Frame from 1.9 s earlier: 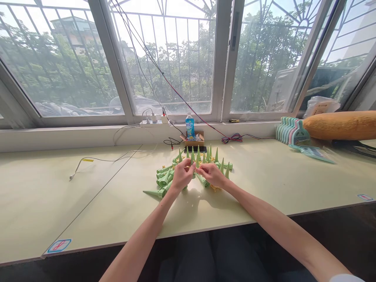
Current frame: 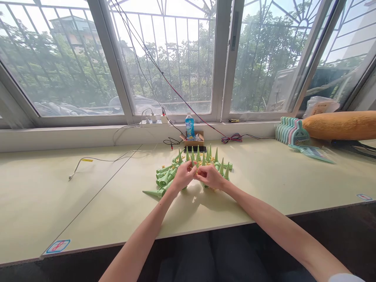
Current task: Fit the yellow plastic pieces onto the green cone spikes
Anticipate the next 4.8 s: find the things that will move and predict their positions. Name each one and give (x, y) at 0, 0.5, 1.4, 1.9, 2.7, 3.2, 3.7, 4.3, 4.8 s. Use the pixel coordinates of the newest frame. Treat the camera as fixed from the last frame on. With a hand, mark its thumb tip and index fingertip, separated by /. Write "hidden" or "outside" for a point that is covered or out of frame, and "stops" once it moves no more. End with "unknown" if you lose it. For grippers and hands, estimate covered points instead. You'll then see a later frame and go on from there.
small yellow plastic piece: (196, 172) (196, 171) (196, 172) (195, 170) (197, 169) (196, 171) (199, 169) (201, 167) (210, 158)
left hand: (197, 168)/(198, 167) (198, 167)/(197, 167) (198, 165)/(197, 168) (197, 166)/(194, 168) (197, 166)/(196, 171) (194, 166)/(196, 169) (199, 169)/(200, 173) (198, 167)/(201, 165) (210, 179)/(213, 179)
right hand: (194, 176)/(202, 179) (195, 176)/(202, 179) (195, 175)/(203, 178) (196, 173)/(205, 177) (199, 174)/(207, 177) (198, 172)/(207, 180) (198, 174)/(198, 174) (202, 168)/(209, 173) (208, 160)/(210, 163)

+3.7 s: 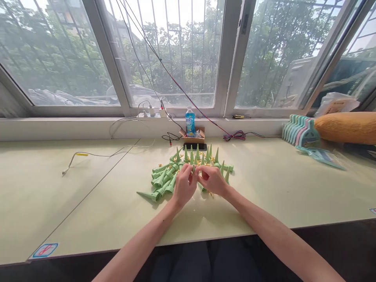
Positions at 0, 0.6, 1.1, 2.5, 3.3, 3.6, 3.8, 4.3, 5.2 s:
small yellow plastic piece: (197, 170) (199, 168) (210, 159) (201, 138) (204, 143) stops
left hand: (197, 170)/(198, 175) (196, 169)/(199, 166) (208, 184)/(211, 184) (179, 167)/(181, 168) (181, 169)/(184, 172) (183, 171)/(185, 174) (184, 171)/(186, 174) stops
right hand: (196, 175)/(195, 175) (200, 169)/(208, 174) (207, 161)/(209, 164) (203, 141)/(208, 145) (204, 145)/(209, 148) (206, 145)/(211, 148) stops

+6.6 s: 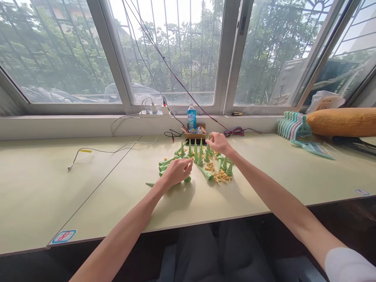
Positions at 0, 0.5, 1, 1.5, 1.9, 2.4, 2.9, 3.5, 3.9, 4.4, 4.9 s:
green cone spike: (200, 159) (200, 159) (197, 159) (205, 152) (209, 155) (209, 155) (204, 154) (200, 158) stops
left hand: (190, 165)/(193, 168) (190, 166)/(192, 169) (185, 162)/(185, 168) (191, 160)/(198, 160) (193, 162)/(197, 164) (187, 163)/(197, 159) (186, 166)/(198, 164) (189, 168)/(197, 168) (190, 162)/(194, 163) (189, 161)/(191, 163) (193, 163)/(196, 164)
right hand: (207, 141)/(209, 141) (194, 147)/(194, 146) (197, 148)/(197, 152) (204, 140)/(204, 144) (207, 143)/(208, 146) (209, 142)/(208, 146) (206, 143)/(204, 146) (201, 148)/(198, 151) (196, 150)/(196, 150) (205, 152)/(204, 153) (203, 165)/(205, 171)

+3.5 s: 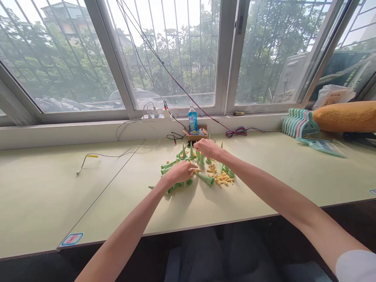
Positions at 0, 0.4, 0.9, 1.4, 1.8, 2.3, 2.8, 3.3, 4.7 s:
green cone spike: (231, 173) (231, 173) (231, 173) (231, 173) (231, 173) (231, 173) (232, 168) (225, 168) (226, 159)
left hand: (191, 170)/(199, 170) (192, 164)/(196, 165) (191, 163)/(193, 165) (195, 165)/(198, 166) (196, 167)/(200, 169) (196, 168)/(200, 170) (197, 168)/(201, 171) (198, 169)/(201, 171) (210, 180)/(208, 177)
right hand: (202, 149)/(199, 152) (198, 152)/(198, 152) (206, 153)/(206, 155) (205, 167)/(207, 173) (205, 166)/(207, 172) (229, 149)/(230, 147) (224, 163)/(225, 163) (216, 167)/(220, 169) (226, 156)/(223, 157)

